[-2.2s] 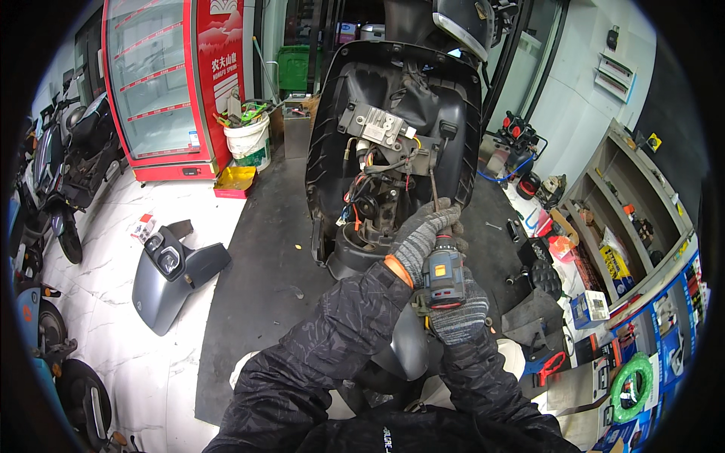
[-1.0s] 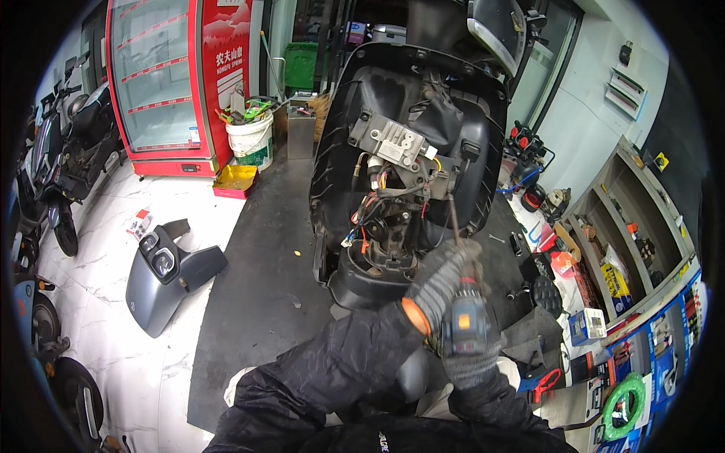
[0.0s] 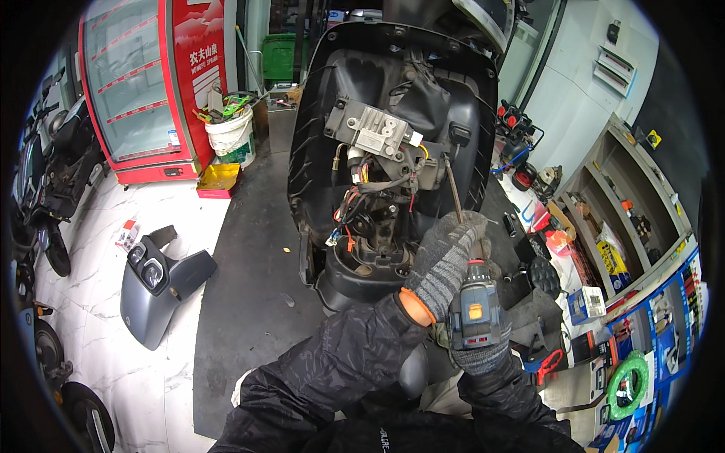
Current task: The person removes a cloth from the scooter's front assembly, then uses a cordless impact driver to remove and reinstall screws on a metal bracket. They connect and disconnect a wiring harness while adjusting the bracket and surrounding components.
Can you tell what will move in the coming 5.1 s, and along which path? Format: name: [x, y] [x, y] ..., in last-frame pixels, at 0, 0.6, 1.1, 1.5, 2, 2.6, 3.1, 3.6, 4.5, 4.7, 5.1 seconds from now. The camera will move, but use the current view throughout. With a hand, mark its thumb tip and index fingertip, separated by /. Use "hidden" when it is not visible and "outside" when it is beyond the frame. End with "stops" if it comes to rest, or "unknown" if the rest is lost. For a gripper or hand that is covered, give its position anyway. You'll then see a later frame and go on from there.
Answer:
blue cordless impact driver: [476, 304] [486, 287] [488, 278] [493, 273] [492, 262] [490, 260] [504, 272] [535, 312] [535, 329] [510, 331] [483, 347]
left hand: [477, 224]/[480, 218] [469, 218]/[483, 202] [468, 211]/[480, 197] [476, 209]/[486, 197] [476, 200]/[484, 196] [475, 200]/[485, 198] [381, 219]/[398, 196] [232, 306]/[226, 306] [260, 362]/[256, 363] [261, 356]/[254, 353] [229, 284]/[221, 276]
right hand: [440, 321]/[448, 297] [449, 327]/[467, 288] [454, 316]/[470, 282] [461, 310]/[473, 287] [471, 300]/[480, 275] [465, 294]/[480, 264] [489, 304]/[504, 276] [519, 304]/[536, 293] [521, 322]/[525, 314] [491, 321]/[499, 314] [456, 338]/[450, 329]

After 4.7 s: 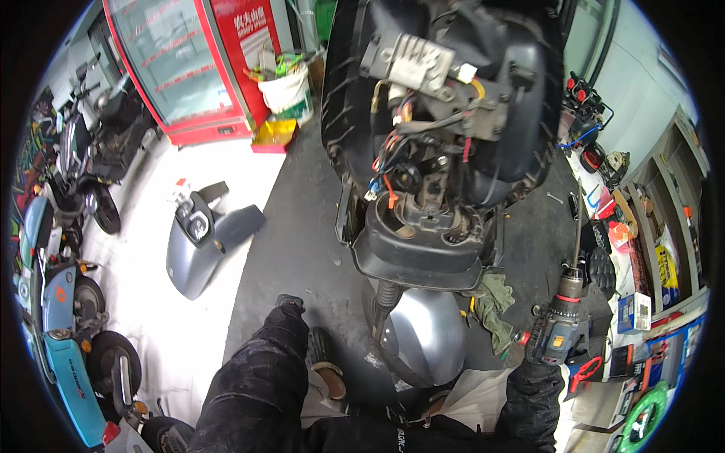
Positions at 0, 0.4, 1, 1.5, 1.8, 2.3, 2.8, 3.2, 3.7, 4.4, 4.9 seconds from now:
blue cordless impact driver: [558, 328] [527, 341] [471, 376] [475, 373] [469, 373] [439, 345] [370, 232] [353, 226] [330, 213] [312, 221] [307, 225]
small metal screw: hidden hidden [349, 301] [355, 286] [357, 294] [375, 92] [369, 80] [371, 74] hidden hidden hidden
left hand: [302, 314]/[296, 310] [273, 238]/[266, 230] [329, 291]/[344, 281] [338, 283]/[351, 277] [345, 284]/[355, 287] [365, 110]/[382, 117] [375, 90]/[390, 93] [378, 90]/[393, 86] [235, 116]/[282, 110] [246, 195]/[305, 205] [254, 206]/[303, 213]
right hand: [542, 312]/[551, 306] [501, 326]/[497, 314] [433, 322]/[421, 316] [426, 314]/[417, 306] [418, 304]/[411, 296] [449, 355]/[421, 321] [352, 291]/[379, 225] [329, 277]/[357, 221] [301, 263]/[327, 211] [308, 246]/[335, 199] [298, 244]/[329, 197]

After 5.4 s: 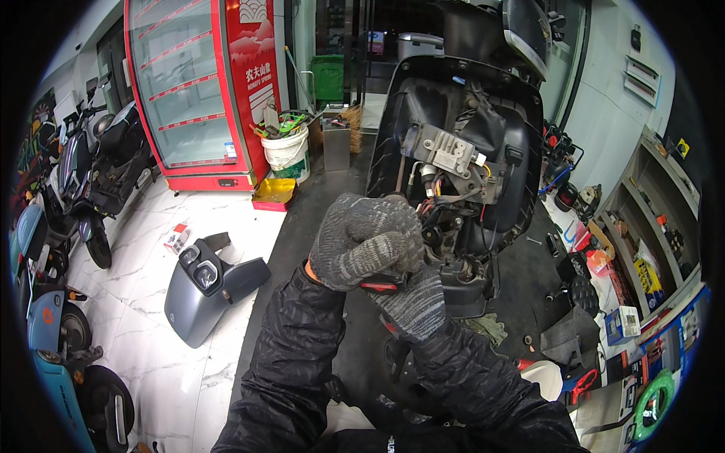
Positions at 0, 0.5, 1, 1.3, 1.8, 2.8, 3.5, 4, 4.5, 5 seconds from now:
blue cordless impact driver: [386, 270] [385, 270] [401, 278] [397, 282] [401, 284] [391, 279] [403, 259] [409, 265] [419, 262] [423, 261]
left hand: [400, 250]/[410, 250] [402, 247]/[407, 252] [418, 250]/[421, 242] [415, 260]/[416, 246] [424, 251]/[412, 250] [404, 252]/[411, 240] [406, 223]/[417, 227] [419, 227]/[425, 225] [420, 237]/[439, 226] [443, 254]/[460, 234]
right hand: [361, 284]/[380, 250] [359, 287]/[382, 248] [364, 291]/[377, 252] [361, 293]/[378, 256] [375, 297]/[388, 265] [365, 290]/[384, 246] [382, 274]/[396, 236] [387, 277]/[397, 238] [404, 272]/[426, 227] [407, 266]/[416, 224]

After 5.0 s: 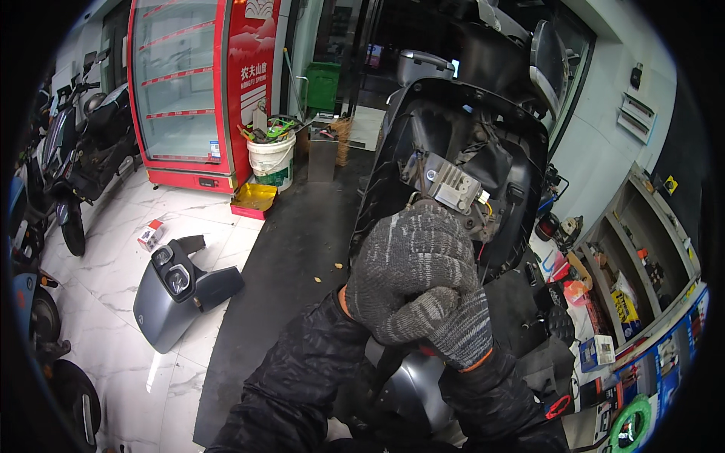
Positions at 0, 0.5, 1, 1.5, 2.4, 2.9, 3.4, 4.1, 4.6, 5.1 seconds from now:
blue cordless impact driver: [421, 306] [431, 299] [422, 297] [421, 296] [423, 296] [424, 296] [424, 296] [409, 308] [398, 266] [397, 263]
left hand: [450, 306]/[467, 283] [441, 297]/[460, 273] [426, 296]/[451, 270] [424, 286]/[446, 271] [431, 291]/[450, 271] [432, 290]/[450, 272] [432, 290]/[448, 271] [437, 291]/[449, 274] [444, 285]/[426, 276] [448, 272]/[417, 275]
right hand: [401, 307]/[413, 261] [394, 303]/[405, 261] [389, 297]/[396, 260] [389, 293]/[395, 254] [390, 294]/[400, 257] [390, 293]/[401, 257] [392, 292]/[398, 254] [388, 293]/[403, 255] [365, 289]/[397, 247] [365, 294]/[404, 248]

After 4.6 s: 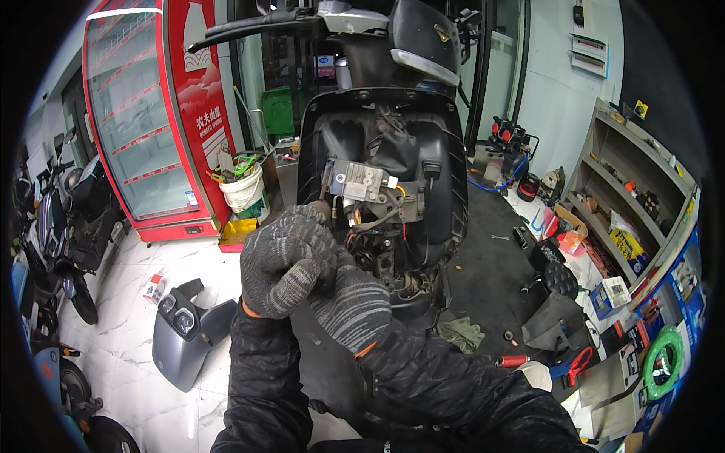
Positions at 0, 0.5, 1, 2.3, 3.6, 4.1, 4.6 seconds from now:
blue cordless impact driver: [315, 263] [311, 260] [334, 280] [502, 312] [503, 310] [504, 315] [506, 316]
wiring harness: [365, 228] [365, 228] [365, 228] [351, 232] [365, 235] [372, 219] [378, 214]
left hand: [318, 269]/[322, 266] [310, 258]/[312, 266] [343, 279]/[344, 273] [336, 209]/[328, 210] [360, 231]/[362, 218] [370, 207]/[360, 199] [371, 203]/[362, 195]
right hand: [306, 288]/[329, 247] [307, 292]/[334, 247] [325, 313]/[339, 283] [482, 324]/[491, 312] [486, 325]/[495, 323] [488, 327]/[502, 322] [488, 332]/[500, 324]

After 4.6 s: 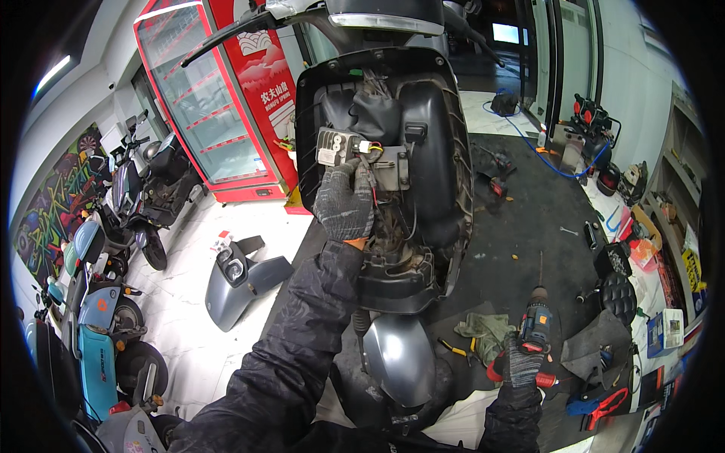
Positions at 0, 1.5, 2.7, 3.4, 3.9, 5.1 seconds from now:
wiring harness: [368, 181] [385, 176] [405, 171] [401, 170] [397, 173] [396, 179]
left hand: [363, 170]/[354, 162] [388, 192]/[384, 175] [404, 193]/[400, 181] [402, 190]/[399, 185] [392, 192]/[387, 182] [387, 197]/[384, 182]
right hand: [507, 338]/[526, 332] [487, 270]/[495, 275] [414, 175]/[415, 164] [414, 172]/[397, 155] [421, 159]/[401, 151] [396, 200]/[408, 191]

